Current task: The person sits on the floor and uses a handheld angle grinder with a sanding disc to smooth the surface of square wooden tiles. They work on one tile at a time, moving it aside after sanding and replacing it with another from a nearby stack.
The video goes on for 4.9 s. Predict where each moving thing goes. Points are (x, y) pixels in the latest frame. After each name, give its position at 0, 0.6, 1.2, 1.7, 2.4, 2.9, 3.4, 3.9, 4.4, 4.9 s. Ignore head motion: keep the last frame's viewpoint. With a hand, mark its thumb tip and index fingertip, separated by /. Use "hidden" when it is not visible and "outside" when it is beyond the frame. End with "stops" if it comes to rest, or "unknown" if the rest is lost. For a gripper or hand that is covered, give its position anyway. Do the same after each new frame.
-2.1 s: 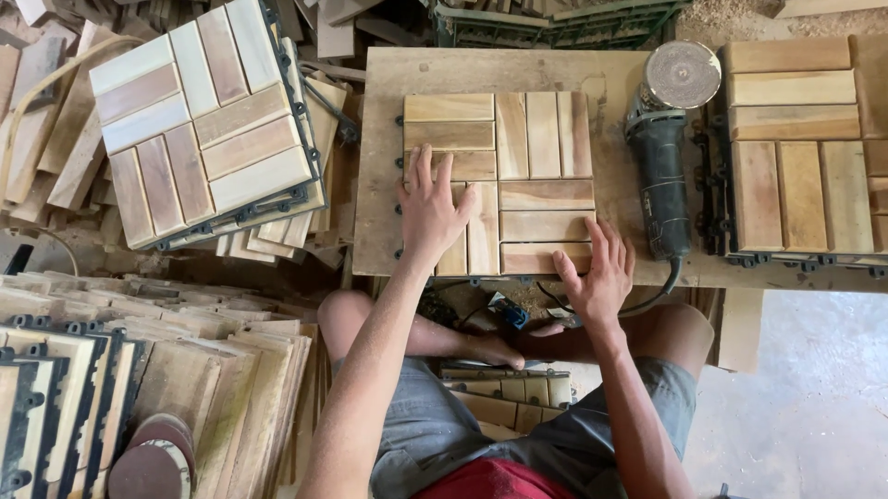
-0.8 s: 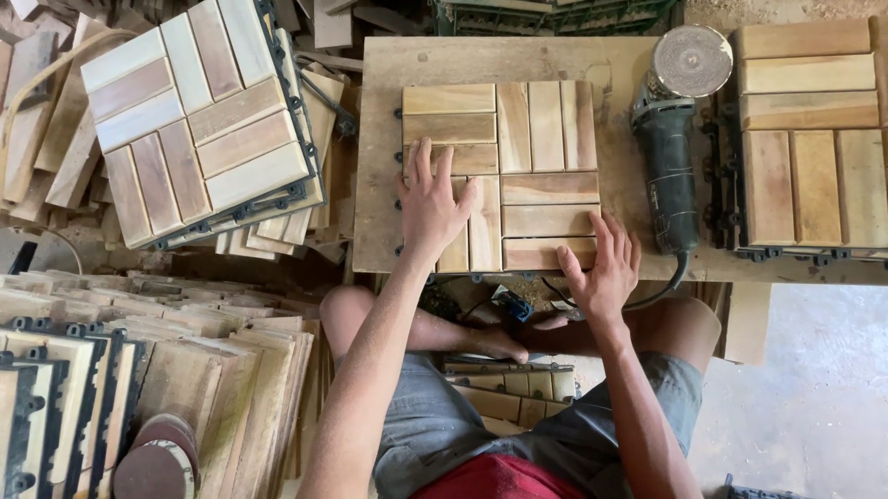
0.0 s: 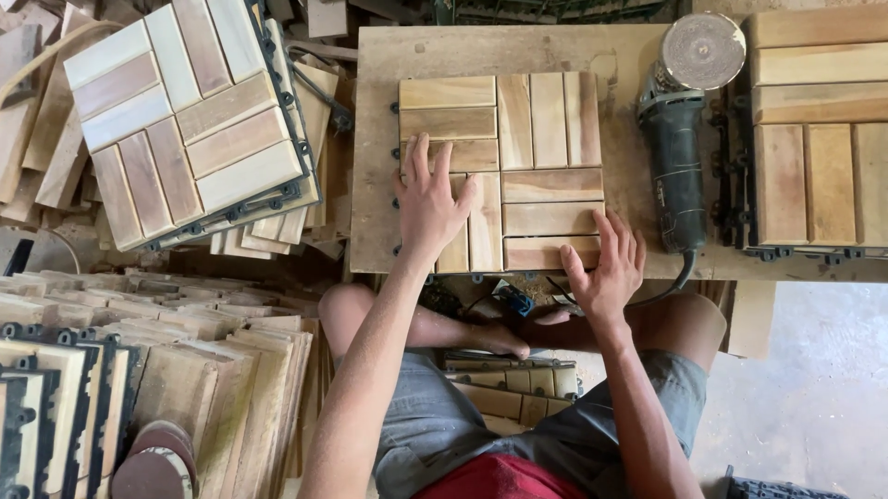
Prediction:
angle grinder with sanding disc: (676, 130) (676, 130) (676, 130) (676, 130) (676, 130) (676, 130) (676, 130) (676, 130) (660, 146) (645, 321)
left hand: (472, 181)/(448, 149) (473, 180)/(448, 148) (471, 183)/(447, 150) (471, 181)/(447, 148) (470, 181)/(447, 149) (472, 206)/(452, 166) (473, 209)/(453, 168) (474, 209)/(452, 168) (471, 213)/(450, 172) (470, 219)/(446, 179)
right hand: (560, 248)/(596, 212) (561, 246)/(596, 212) (562, 227)/(605, 173) (534, 165)/(569, 116) (532, 230)/(565, 183) (545, 293)/(586, 240) (489, 311)/(513, 247) (635, 237)/(695, 194) (631, 181)/(681, 155) (612, 350)/(644, 321)

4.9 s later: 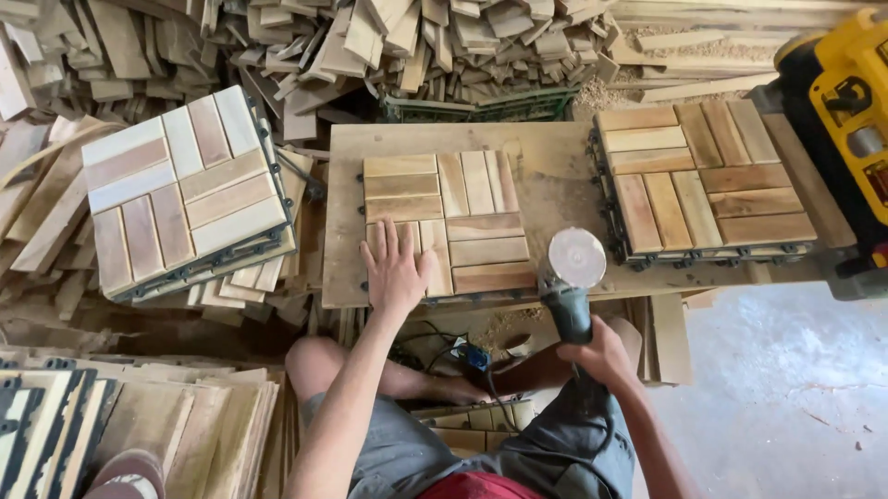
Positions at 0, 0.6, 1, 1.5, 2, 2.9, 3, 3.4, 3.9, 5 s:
angle grinder with sanding disc: (573, 319) (484, 376) (532, 396) (531, 383) (548, 344) (556, 314) (540, 319) (492, 314) (528, 309) (538, 296)
left hand: (428, 255)/(407, 227) (527, 392)/(492, 393) (551, 469)/(552, 399) (553, 448)/(549, 419) (515, 396)/(504, 409) (420, 226)/(398, 203) stops
right hand: (555, 353)/(578, 330) (503, 384)/(518, 329) (522, 409)/(557, 318) (531, 367)/(555, 321) (535, 322)/(569, 276) (532, 315)/(550, 263) (518, 318)/(538, 267) (468, 329)/(477, 273) (504, 319)/(520, 265) (511, 302)/(525, 254)

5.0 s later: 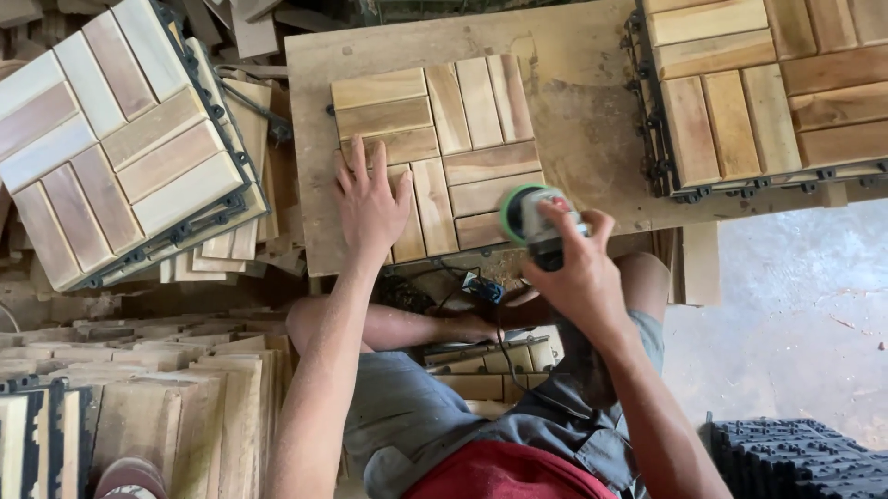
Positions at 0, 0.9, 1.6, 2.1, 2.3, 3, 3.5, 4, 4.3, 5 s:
angle grinder with sanding disc: (559, 268) (558, 256) (517, 247) (543, 243) (499, 246) (556, 228) (513, 224) (570, 213) (546, 217) (550, 211)
right hand: (525, 268)/(541, 209) (529, 258)/(546, 196) (491, 252)/(496, 192) (518, 241)/(535, 180) (469, 253)/(474, 188) (531, 223)/(552, 163) (484, 228)/(494, 165) (542, 208)/(568, 147) (521, 215)/(542, 154) (525, 204)/(541, 145)

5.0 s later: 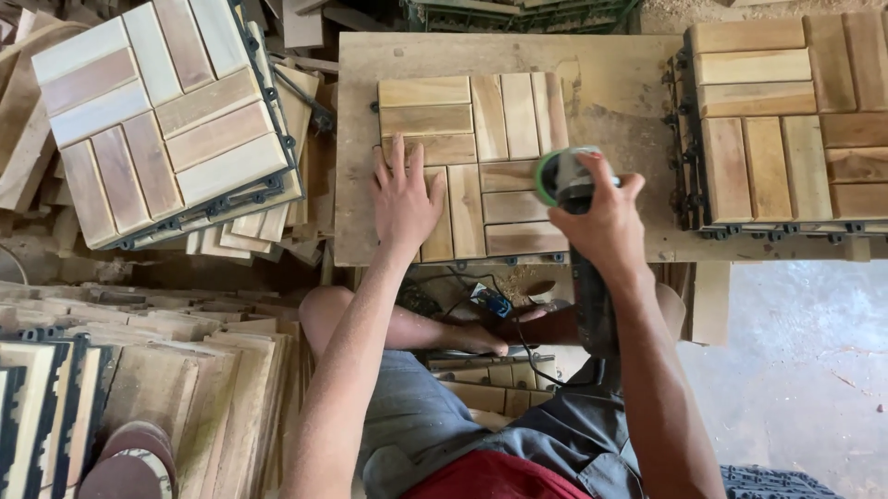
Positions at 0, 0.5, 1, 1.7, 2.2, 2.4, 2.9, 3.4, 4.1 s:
angle grinder with sanding disc: (583, 226) (618, 227) (649, 215) (540, 211) (582, 201) (543, 204) (540, 199) (582, 197) (520, 200)
right hand: (559, 216)/(582, 160) (595, 219)/(624, 168) (624, 208)/(656, 155) (507, 208)/(513, 151) (559, 195)/(577, 139) (519, 201)/(529, 146) (511, 200)/(522, 144) (557, 191)/(574, 136) (493, 203)/(497, 145)

